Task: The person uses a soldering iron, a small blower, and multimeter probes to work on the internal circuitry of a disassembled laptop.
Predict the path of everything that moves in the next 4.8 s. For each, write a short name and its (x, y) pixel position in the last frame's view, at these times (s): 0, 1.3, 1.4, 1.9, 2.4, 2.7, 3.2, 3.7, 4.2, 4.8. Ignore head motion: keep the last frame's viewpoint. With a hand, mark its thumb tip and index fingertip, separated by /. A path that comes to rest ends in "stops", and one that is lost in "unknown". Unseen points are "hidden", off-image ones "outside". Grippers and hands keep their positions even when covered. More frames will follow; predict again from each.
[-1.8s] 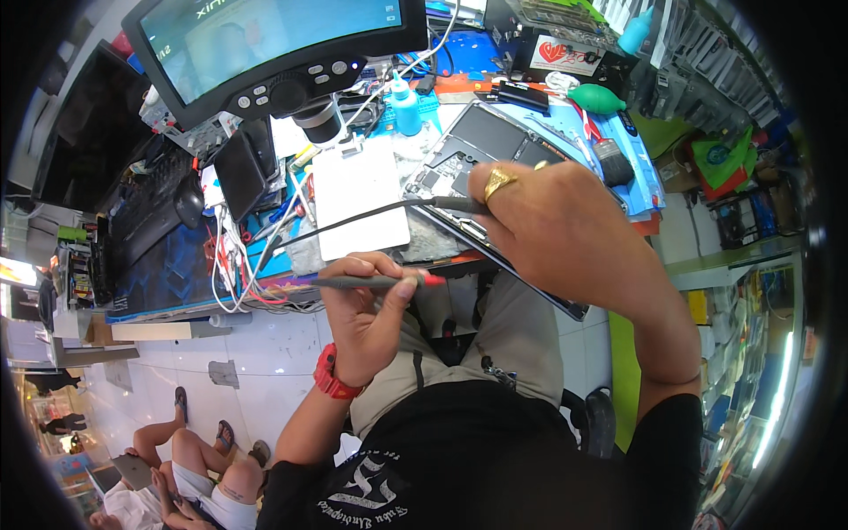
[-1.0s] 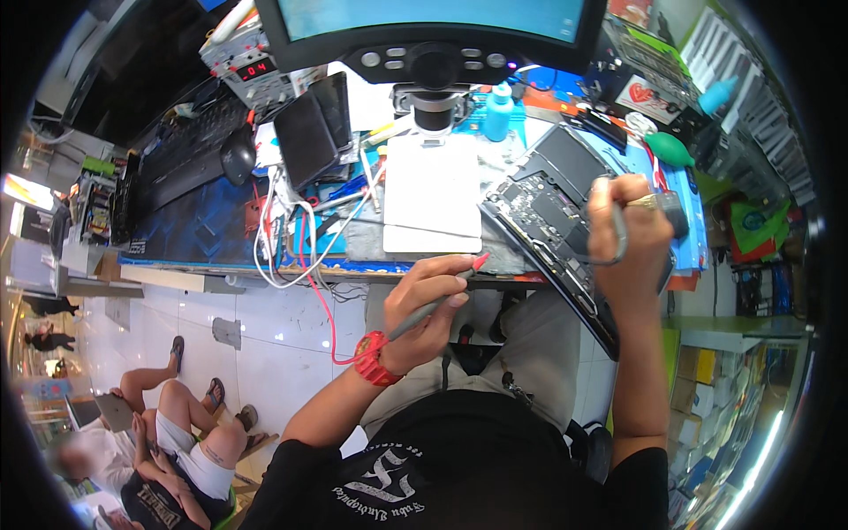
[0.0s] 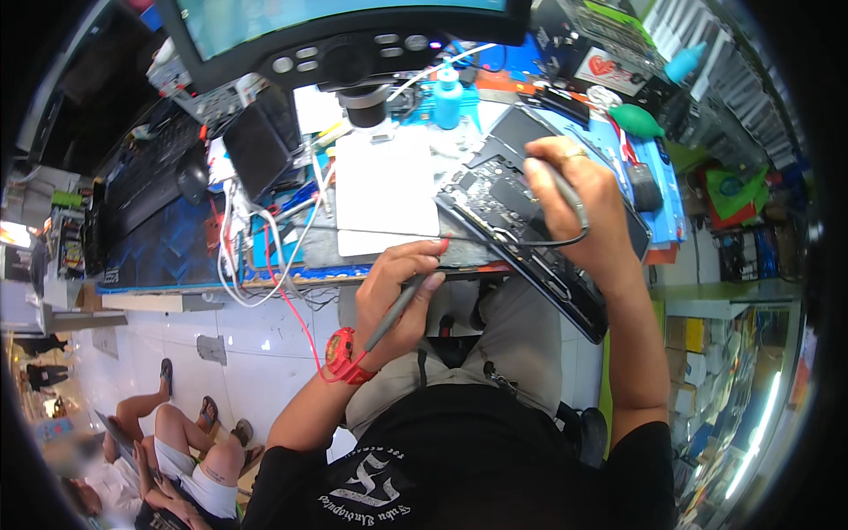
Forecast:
red multimeter probe: (404, 299) (428, 214) (427, 217) (431, 228) (442, 223) (448, 222) stops
black multimeter probe: (564, 189) (586, 230) (559, 236) (551, 258) (550, 236) (549, 251) (543, 259) (544, 256) stops
left hand: (435, 274)/(430, 263) (452, 198)/(450, 177) (453, 201)/(452, 179) (455, 219)/(450, 198) (468, 216)/(464, 200) (466, 211)/(464, 203) (469, 209)/(465, 203) stops
right hand: (539, 163)/(540, 153) (569, 203)/(579, 187) (549, 207)/(558, 187) (542, 229)/(553, 214) (538, 212)/(550, 201) (537, 226)/(548, 216) (529, 232)/(542, 221) (530, 232)/(542, 223) (529, 226)/(540, 220) (532, 225)/(540, 219)

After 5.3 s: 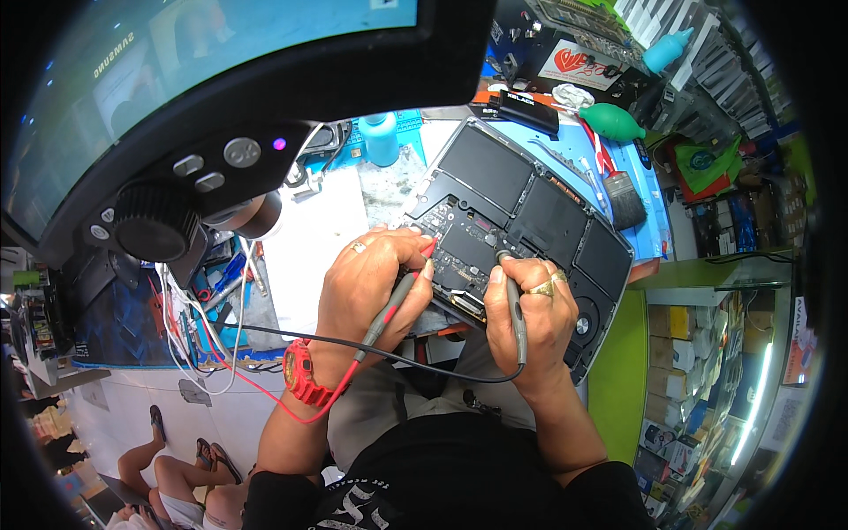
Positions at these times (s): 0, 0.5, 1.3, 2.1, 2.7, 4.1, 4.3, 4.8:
red multimeter probe: (401, 290) (401, 290) (388, 280) (402, 270) (405, 273) (462, 267) stops
black multimeter probe: (514, 305) (513, 304) (512, 304) (501, 303) (507, 304) (553, 286) (550, 277) (552, 277)

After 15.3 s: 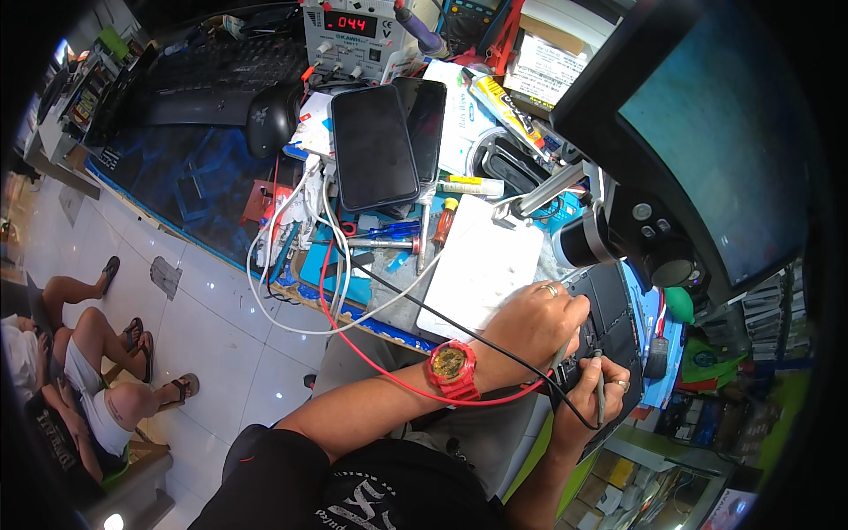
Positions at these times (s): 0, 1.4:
red multimeter probe: (560, 352) (544, 347)

